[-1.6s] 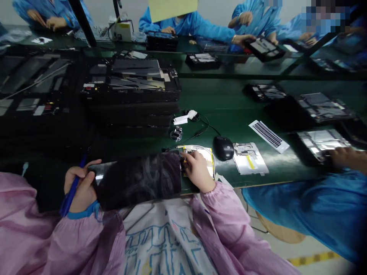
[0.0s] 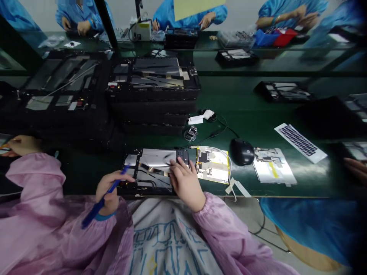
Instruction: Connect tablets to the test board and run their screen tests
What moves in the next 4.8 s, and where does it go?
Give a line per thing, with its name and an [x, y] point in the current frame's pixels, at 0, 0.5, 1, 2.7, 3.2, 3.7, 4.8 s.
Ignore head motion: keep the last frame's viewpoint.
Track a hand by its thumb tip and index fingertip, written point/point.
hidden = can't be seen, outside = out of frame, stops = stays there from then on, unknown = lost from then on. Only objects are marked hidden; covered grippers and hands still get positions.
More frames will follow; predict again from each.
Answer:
blue pen: [105, 198] [130, 178] [159, 181] [118, 171] [125, 168] [129, 166] [98, 179]
black tablet screen assembly: [158, 171] [160, 170] [158, 169] [244, 149] [208, 82] hidden hidden
black tablet screen assembly: [152, 74] [152, 74] [152, 74] [152, 74] [152, 74] [144, 76] [167, 184]
black foam tray: [156, 177] [156, 177] [156, 177] [244, 158] [208, 91] hidden hidden
left hand: [107, 197]/[123, 179] [150, 170]/[153, 179] [175, 183]/[174, 187] [125, 174]/[130, 175] [134, 166]/[139, 169] [137, 165]/[141, 168] [108, 164]/[114, 160]
right hand: [174, 174]/[169, 169] [190, 173]/[184, 178] [196, 136]/[193, 139] [297, 159]/[301, 140] [228, 74]/[228, 76] [174, 62]/[177, 65] [198, 156]/[199, 142]

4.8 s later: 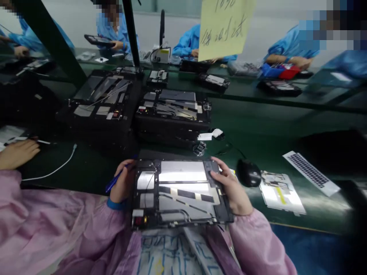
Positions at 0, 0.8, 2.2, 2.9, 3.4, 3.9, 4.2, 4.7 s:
blue pen: [116, 178] [129, 191] [122, 183] [115, 186] [117, 182] [119, 178] [120, 176] [143, 172]
black tablet screen assembly: [179, 192] [169, 183] [161, 188] [164, 187] [161, 190] [172, 188] [162, 185] [171, 185]
left hand: [127, 165]/[131, 162] [142, 197]/[134, 189] [136, 173]/[129, 178] [129, 173]/[122, 181] unknown
right hand: [211, 170]/[211, 157] [177, 185]/[180, 172] [175, 190]/[171, 185] [194, 205]/[183, 209] [217, 163]/[185, 175] [215, 177]/[201, 166] [212, 172]/[206, 162] [223, 178]/[218, 173]

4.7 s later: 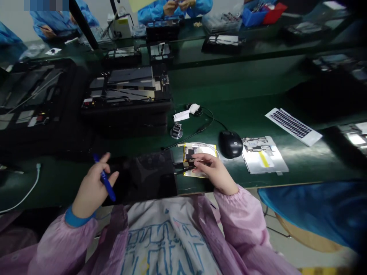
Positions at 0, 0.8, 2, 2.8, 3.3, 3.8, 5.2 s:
blue pen: [104, 179] [181, 153] [180, 155] [181, 156] [182, 156] [189, 164] [187, 161]
left hand: [120, 172]/[112, 174] [182, 152]/[182, 152] [180, 153]/[182, 155] [181, 156]/[182, 155] [182, 156]/[182, 156] [194, 162]/[191, 164] [189, 159]/[189, 162]
right hand: [193, 161]/[191, 156] [186, 174]/[186, 157] [184, 176]/[184, 159] [185, 176]/[186, 158] [183, 174]/[183, 158] [199, 165]/[198, 166] [194, 163]/[193, 163]

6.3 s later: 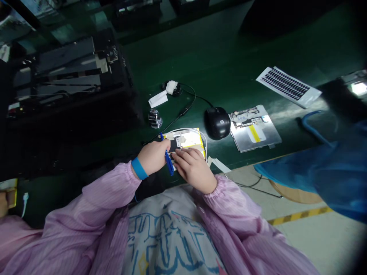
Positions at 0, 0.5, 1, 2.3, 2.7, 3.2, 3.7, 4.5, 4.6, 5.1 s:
blue pen: [167, 155] [167, 155] [91, 182] [62, 204] [69, 200] [70, 201] [73, 200] [68, 204] stops
black tablet screen assembly: [135, 182] [135, 182] [135, 182] [119, 189] [120, 188] [117, 191] [117, 193] [115, 193] [116, 193] [121, 188]
clear protective film: hidden hidden hidden hidden hidden hidden hidden [78, 192] [73, 200] [116, 175]
left hand: [167, 153]/[168, 154] [166, 153]/[168, 154] [109, 167]/[106, 172] [74, 189]/[68, 190] [76, 187]/[71, 191] [75, 188]/[72, 192] [76, 187]/[75, 191] [74, 190]/[72, 194] stops
right hand: [174, 164]/[170, 156] [174, 164]/[169, 155] [170, 168]/[169, 154] [132, 200]/[133, 170] [129, 215]/[113, 207] [113, 218]/[97, 205] [100, 201]/[84, 179] [77, 186]/[79, 191] [77, 197]/[80, 202] [133, 171]/[132, 171]

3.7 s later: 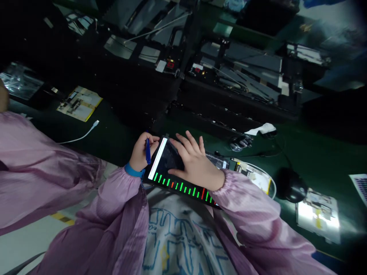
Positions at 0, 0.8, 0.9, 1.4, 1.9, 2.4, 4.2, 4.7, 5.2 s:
black tablet screen assembly: [185, 173] [186, 172] [185, 172] [189, 171] [189, 171] [188, 168] [189, 164] [187, 165] [188, 169]
clear protective film: hidden [170, 149] [176, 155] [228, 163] [207, 186] [198, 193] hidden hidden hidden
left hand: [159, 142]/[152, 144] [159, 143]/[151, 145] [159, 143]/[151, 145] [159, 144]/[150, 144] [162, 147]/[151, 144] [164, 147]/[151, 143] [166, 145]/[154, 139] [166, 143]/[155, 140] [157, 144]/[151, 141]
right hand: [169, 169]/[170, 140] [175, 144]/[172, 149] [185, 157]/[182, 162] [285, 178]/[287, 178] [233, 208]/[232, 211] outside/[184, 255] unknown

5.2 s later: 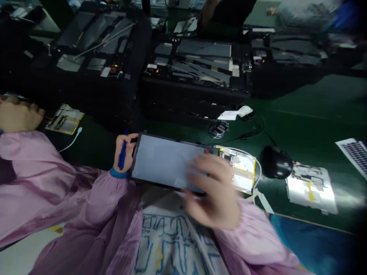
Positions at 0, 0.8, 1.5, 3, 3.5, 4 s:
black tablet screen assembly: [171, 163] [172, 161] [170, 162] [167, 165] [166, 158] [166, 157]
black tablet screen assembly: [288, 49] [288, 49] [288, 49] [288, 49] [249, 16] [242, 13]
right hand: [163, 192]/[157, 170] [208, 175]/[215, 151] [205, 185]/[208, 156] [264, 74]/[266, 69] [280, 21]/[274, 29] [273, 20]/[278, 29]

